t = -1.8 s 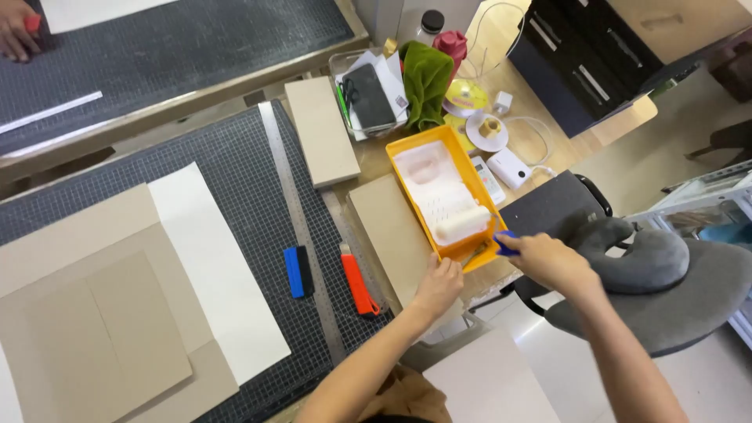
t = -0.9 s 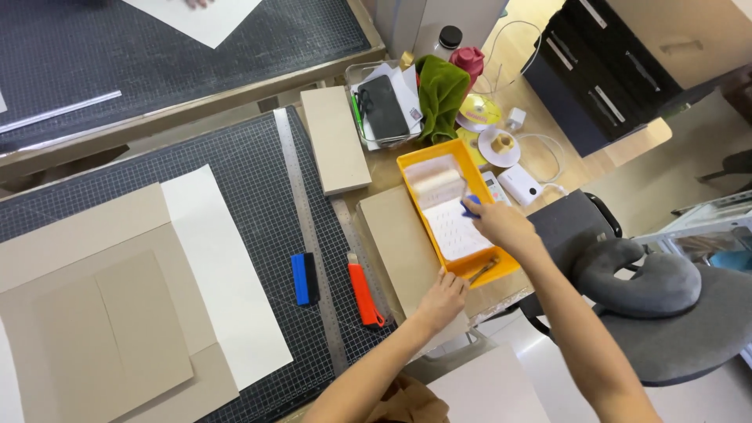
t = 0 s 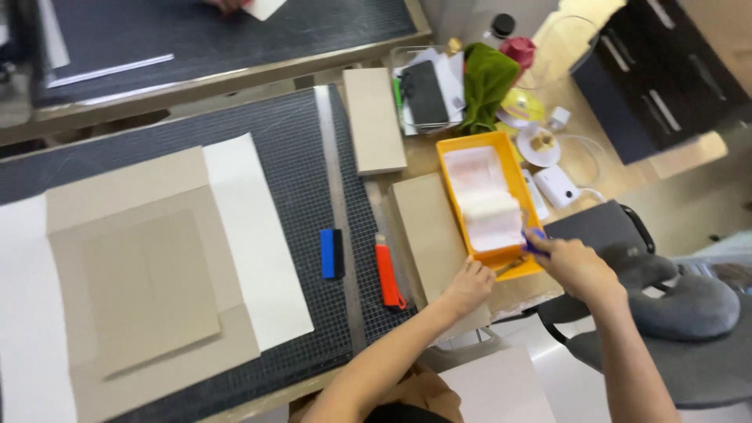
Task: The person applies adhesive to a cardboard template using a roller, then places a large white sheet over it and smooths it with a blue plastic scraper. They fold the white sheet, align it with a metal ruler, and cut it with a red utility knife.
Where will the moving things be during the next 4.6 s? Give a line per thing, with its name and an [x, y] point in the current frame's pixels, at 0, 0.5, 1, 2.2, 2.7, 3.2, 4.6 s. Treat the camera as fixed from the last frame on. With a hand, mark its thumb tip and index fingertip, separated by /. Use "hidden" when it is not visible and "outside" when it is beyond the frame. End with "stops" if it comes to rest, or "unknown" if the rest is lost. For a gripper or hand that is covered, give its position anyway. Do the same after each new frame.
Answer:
paint roller with blue handle: [525, 233] [530, 206] [373, 259] [68, 271] [45, 291] [60, 322] [112, 390]
left hand: [487, 277]/[491, 267] [503, 272]/[520, 257] [215, 351]/[220, 327] [198, 375]/[167, 336] [199, 377]/[177, 336] [197, 381]/[176, 335] [167, 258]/[190, 247]
right hand: [532, 250]/[526, 229] [533, 226]/[525, 196] [355, 312]/[360, 251] [70, 310]/[80, 275] [43, 328]/[56, 290] [52, 351]/[68, 313] outside/[116, 394]

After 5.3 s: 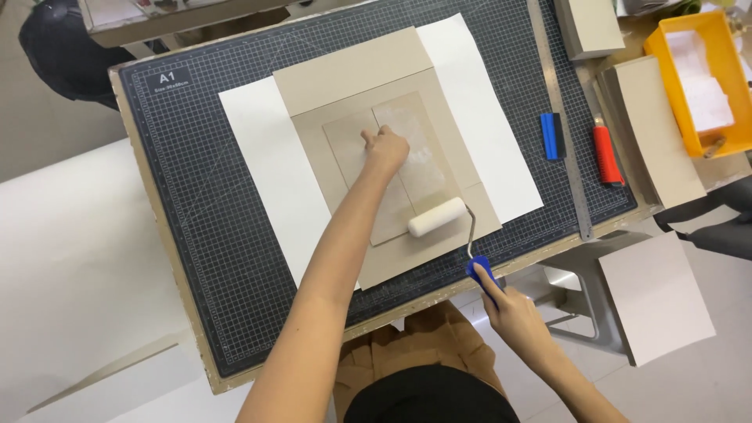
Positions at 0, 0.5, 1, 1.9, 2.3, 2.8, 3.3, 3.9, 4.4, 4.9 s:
paint roller with blue handle: [474, 255] [462, 221] [475, 237] [431, 115] [433, 126] [487, 249] [426, 188] [403, 166] [369, 143] [381, 178]
left hand: [395, 151]/[394, 151] [395, 156]/[395, 155] [389, 160]/[398, 156] [425, 249]/[424, 220] [423, 242]/[425, 221] [405, 187]/[410, 181] [379, 184]/[384, 163] [422, 245]/[428, 221] [422, 247]/[425, 222] [402, 265]/[413, 246]
right hand: [482, 291]/[472, 260] [473, 264]/[465, 234] [488, 278]/[479, 244] [445, 148]/[429, 126] [441, 168]/[432, 141] [501, 295]/[490, 258] [436, 224]/[425, 196] [407, 199]/[397, 174] [382, 186]/[370, 158] [389, 222]/[377, 189]

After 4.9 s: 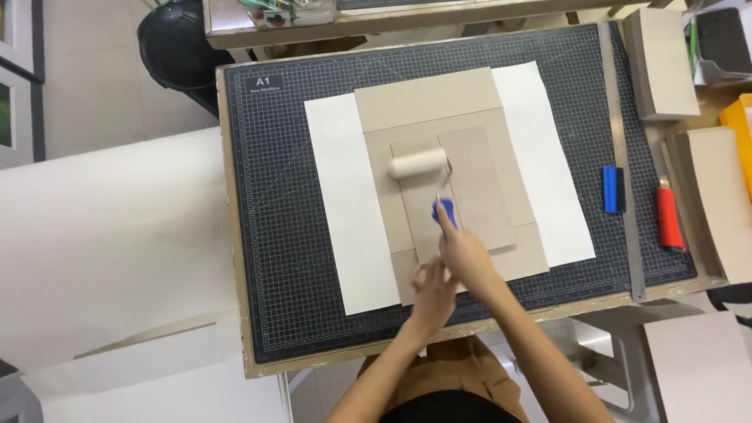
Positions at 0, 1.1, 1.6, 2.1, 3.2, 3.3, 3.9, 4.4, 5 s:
paint roller with blue handle: [441, 199] outside outside stops
rectangular cardboard strip: [476, 190] [476, 190] [476, 190] [479, 188] [565, 214] [560, 214] [566, 150] [559, 150] [556, 151]
left hand: [443, 287]/[457, 270] [363, 260]/[376, 225] [431, 243]/[444, 222] [435, 241]/[446, 223] [491, 250]/[518, 184] [485, 242]/[519, 179] [497, 136]/[501, 113] [498, 138]/[513, 114] [510, 134]/[510, 121]
right hand: [443, 241]/[435, 208] outside [553, 199]/[546, 183] [496, 186]/[492, 189] [607, 265]/[593, 212] [599, 266]/[590, 212] [550, 218]/[577, 191] [539, 220]/[567, 193] [549, 214]/[566, 194]

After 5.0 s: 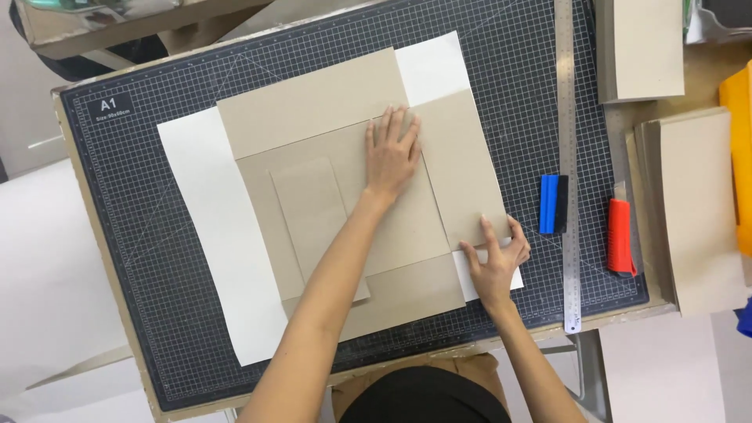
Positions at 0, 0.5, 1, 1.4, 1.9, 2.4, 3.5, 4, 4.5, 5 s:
rectangular cardboard strip: [315, 227] [315, 227] [315, 227] [315, 227] [315, 227] [315, 227] [315, 227] [316, 247] [291, 329] [220, 291]
left hand: [417, 140]/[419, 121] [430, 139]/[423, 117] [432, 137]/[413, 95] [429, 137]/[424, 100] [430, 187]/[445, 123] [449, 137]/[464, 116] [420, 210]/[433, 185] [252, 266]/[297, 254] [235, 331]/[295, 333] [233, 332]/[211, 297]
right hand: [462, 241]/[482, 218] [463, 240]/[482, 218] [461, 245]/[482, 219] [460, 243]/[479, 220] [457, 237]/[477, 214] [438, 205]/[460, 171] [443, 198]/[436, 175] [299, 277]/[358, 220] [330, 313]/[288, 311] [272, 239]/[246, 234]

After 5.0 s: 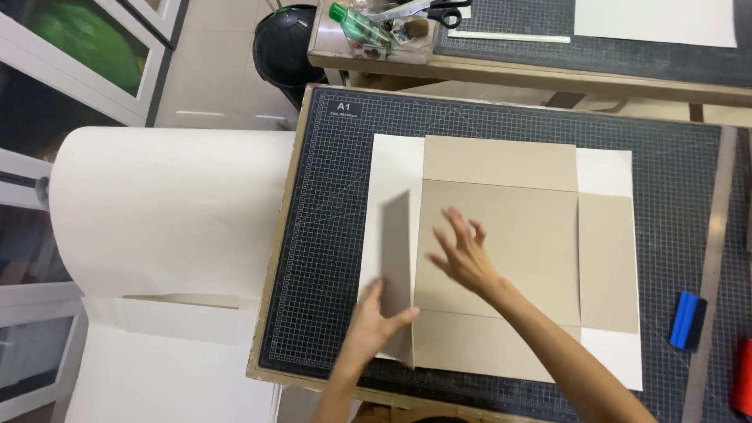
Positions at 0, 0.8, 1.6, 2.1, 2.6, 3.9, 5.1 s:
rectangular cardboard strip: [397, 270] [391, 236] stops
left hand: [416, 305]/[382, 273] [416, 265]/[376, 232] [415, 266]/[389, 236] [415, 260]/[398, 232] [420, 180]/[404, 158] [417, 233]/[407, 209] [498, 389]/[501, 347]
right hand: [435, 247]/[432, 234] [422, 208]/[423, 182] [416, 212]/[415, 189] [417, 209]/[414, 189] [548, 189]/[558, 172] [596, 268]/[644, 284] [603, 347]/[624, 358]

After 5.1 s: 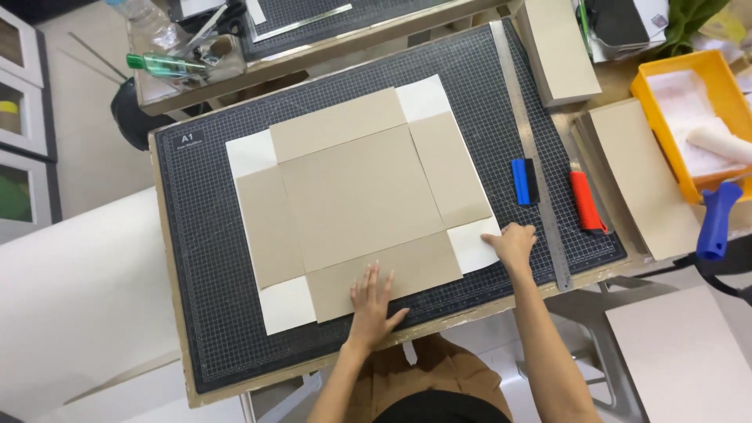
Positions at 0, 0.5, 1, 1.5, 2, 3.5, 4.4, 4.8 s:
rectangular cardboard strip: [449, 170] [463, 183] hidden hidden hidden hidden hidden hidden
large white sheet with cardboard panels: [361, 197] [365, 208] [364, 220] [364, 230] stops
blue plastic scraper: [524, 181] [524, 181] [489, 216] [453, 252] [450, 243] [474, 238] [456, 127] [460, 132]
left hand: [407, 308]/[392, 272] [358, 287]/[373, 281] unknown
right hand: [481, 235]/[501, 236] [540, 203]/[541, 205] [520, 178]/[534, 161] [458, 252]/[446, 240] [456, 234]/[443, 227] [482, 227]/[466, 224] [455, 131]/[457, 112] [458, 141]/[465, 120]

